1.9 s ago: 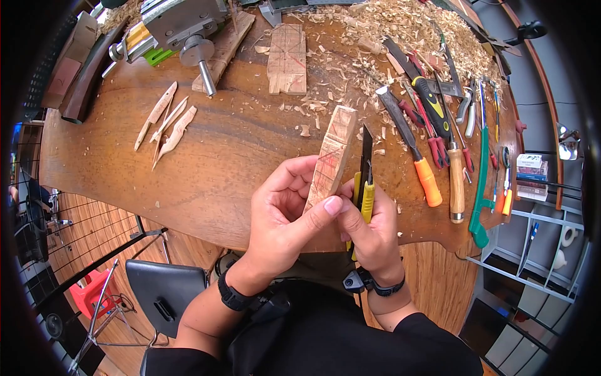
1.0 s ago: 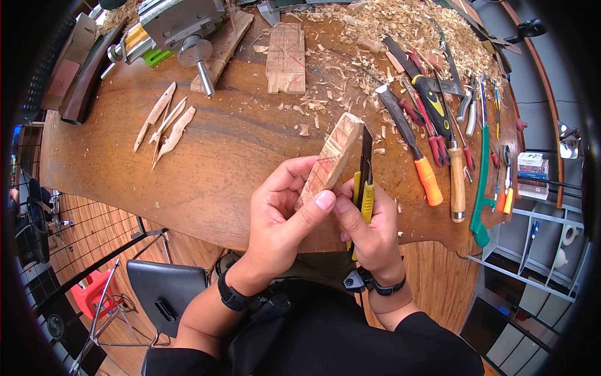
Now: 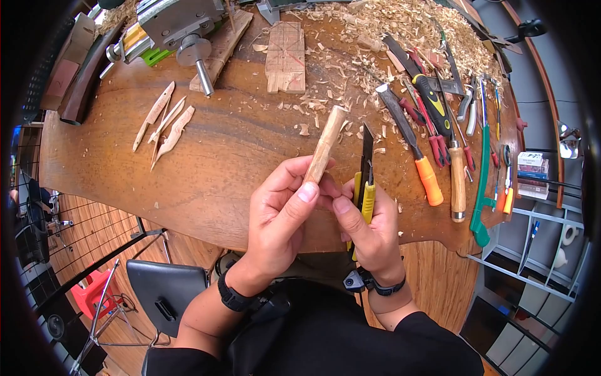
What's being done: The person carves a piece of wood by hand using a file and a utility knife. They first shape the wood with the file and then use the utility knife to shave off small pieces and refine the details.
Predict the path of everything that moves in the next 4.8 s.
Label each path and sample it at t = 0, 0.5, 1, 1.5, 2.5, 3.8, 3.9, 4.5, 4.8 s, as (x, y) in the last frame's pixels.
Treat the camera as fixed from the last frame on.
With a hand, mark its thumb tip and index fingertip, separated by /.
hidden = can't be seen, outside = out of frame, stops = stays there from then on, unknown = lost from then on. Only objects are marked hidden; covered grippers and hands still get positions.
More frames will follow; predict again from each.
carved wood block with pencil marks: (319, 160) (312, 158) (311, 158) (298, 181) (285, 152) (331, 149) (334, 161) (303, 188) (299, 189)
yellow utility knife: (365, 191) (364, 191) (363, 192) (368, 196) (378, 199) (379, 204) (381, 204) (379, 204) (360, 196)
left hand: (307, 188)/(326, 158) (296, 177)/(327, 158) (288, 173)/(327, 160) (291, 196)/(283, 170) (287, 166)/(271, 140) (325, 165)/(328, 141) (328, 174)/(331, 150) (300, 201)/(296, 173) (300, 203)/(288, 172)

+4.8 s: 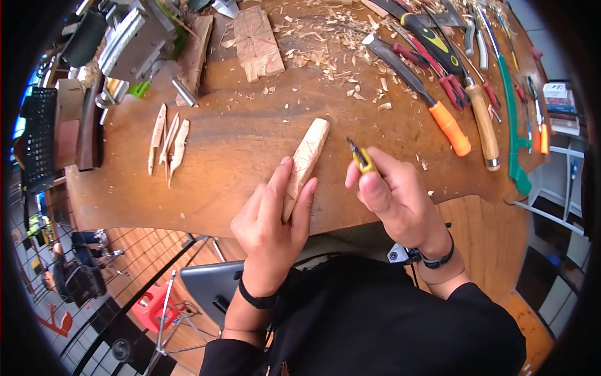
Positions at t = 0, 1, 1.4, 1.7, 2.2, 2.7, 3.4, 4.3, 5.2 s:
carved wood block with pencil marks: (303, 169) (313, 167) stops
yellow utility knife: (364, 164) (375, 183) (362, 176) (358, 174) (368, 179) (361, 173) (362, 172) (358, 167) (366, 170)
left hand: (309, 183)/(285, 156) (318, 182)/(289, 154) (319, 185)/(290, 155) (318, 184)/(289, 153) (319, 185)/(291, 154) stops
right hand: (354, 180)/(362, 186) (351, 201)/(384, 186) (336, 195)/(376, 177) (334, 192)/(375, 178) (344, 195)/(384, 184) (339, 187)/(378, 179) (336, 186)/(378, 178) (332, 178)/(374, 175) (344, 181)/(382, 181)

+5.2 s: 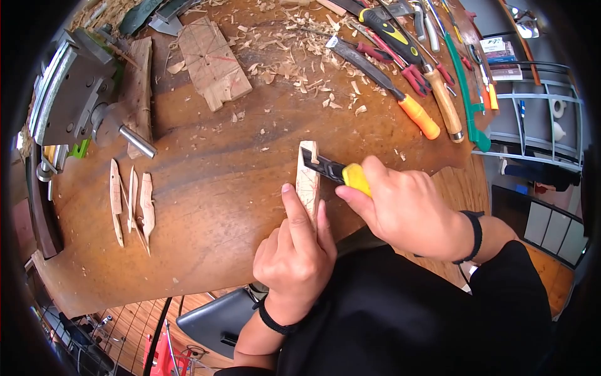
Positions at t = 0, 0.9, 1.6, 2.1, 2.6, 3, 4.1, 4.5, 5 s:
carved wood block with pencil marks: (308, 190) (307, 189) (307, 190) (308, 190) (318, 198) (312, 192) stops
yellow utility knife: (357, 179) (354, 173) (355, 176) (348, 171) (341, 124) (390, 153) (422, 139) (419, 134) (425, 133)
right hand: (340, 196)/(374, 185) (336, 188)/(371, 179) (342, 190)/(371, 181) (335, 189)/(366, 181) (326, 143)/(358, 144) (398, 98)/(378, 175) (437, 133)/(423, 173) (443, 103)/(431, 160) (443, 122)/(438, 162)

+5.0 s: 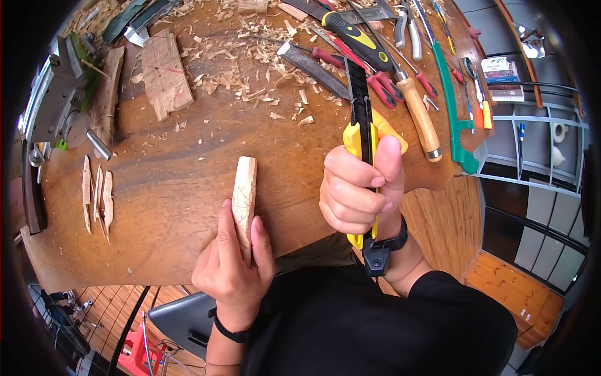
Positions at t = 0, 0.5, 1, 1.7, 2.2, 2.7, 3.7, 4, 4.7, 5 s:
yellow utility knife: (362, 149) (325, 190) (292, 208) (279, 199) (303, 210) (280, 197) (297, 207) (281, 196) (286, 199) (280, 195)
left hand: (252, 217)/(222, 198) (252, 219)/(222, 200) (247, 222)/(219, 196) (246, 220)/(224, 200) (253, 223)/(231, 204) stops
right hand: (387, 134)/(380, 184) (338, 166)/(297, 199) (274, 221)/(309, 212) (264, 217)/(301, 203) (282, 226)/(320, 208) (265, 216)/(304, 204) (284, 229)/(318, 209) (268, 217)/(303, 199) (273, 220)/(308, 201) (262, 213)/(300, 209)

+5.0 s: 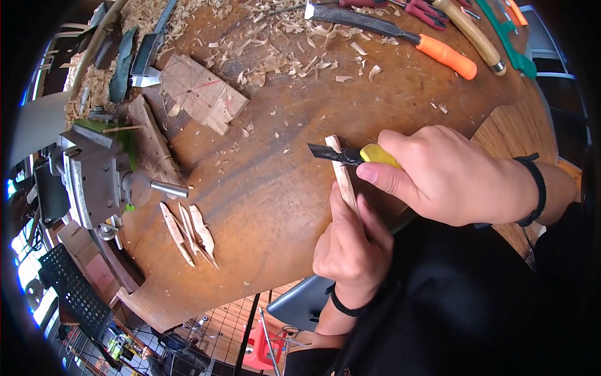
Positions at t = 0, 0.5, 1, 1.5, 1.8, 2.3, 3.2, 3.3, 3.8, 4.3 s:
carved wood block with pencil marks: (346, 187) (357, 185) (324, 212) (311, 221) (325, 212) (343, 203) (366, 172) (369, 169) (355, 170) (361, 170)
yellow utility knife: (378, 158) (377, 127) (401, 122) (399, 116) (407, 126) (409, 131) (425, 190) (426, 188) (400, 177) (414, 174)
left hand: (357, 195)/(330, 182) (365, 198)/(339, 185) (325, 246)/(323, 209) (293, 261)/(309, 214) (317, 248)/(317, 214) (338, 222)/(311, 204) (374, 197)/(349, 192) (377, 196)/(352, 190) (366, 194)/(342, 187) (370, 196)/(342, 183)
right hand: (368, 183)/(402, 165) (366, 156)/(401, 135) (379, 141)/(410, 135) (383, 131)/(406, 132) (388, 140)/(405, 133) (395, 150)/(400, 124) (410, 214)/(411, 179) (409, 212)/(418, 181) (388, 197)/(414, 174) (397, 196)/(429, 172)

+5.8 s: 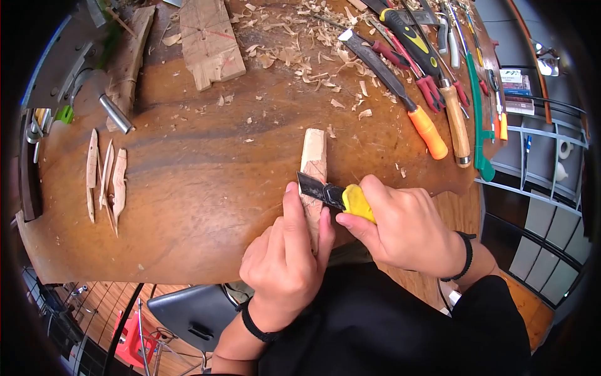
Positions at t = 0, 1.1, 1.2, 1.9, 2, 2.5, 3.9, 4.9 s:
carved wood block with pencil marks: (314, 188) (322, 195) (319, 198) (316, 197) (316, 196) (313, 195) (331, 205) (325, 203)
yellow utility knife: (358, 203) (375, 213) (379, 209) (373, 210) (378, 213) (359, 182) (374, 154) (371, 203)
left hand: (320, 209)/(286, 180) (326, 214)/(292, 183) (327, 215)/(292, 181) (324, 212)/(292, 181) (325, 212)/(292, 180) (322, 211)/(288, 180) (332, 224)/(309, 190) (329, 219)/(305, 194)
right hand: (335, 223)/(370, 202) (354, 226)/(378, 206) (354, 227)/(382, 208) (349, 228)/(381, 210) (353, 231)/(385, 213) (337, 203)/(371, 188) (353, 168)/(387, 162) (353, 213)/(383, 198)

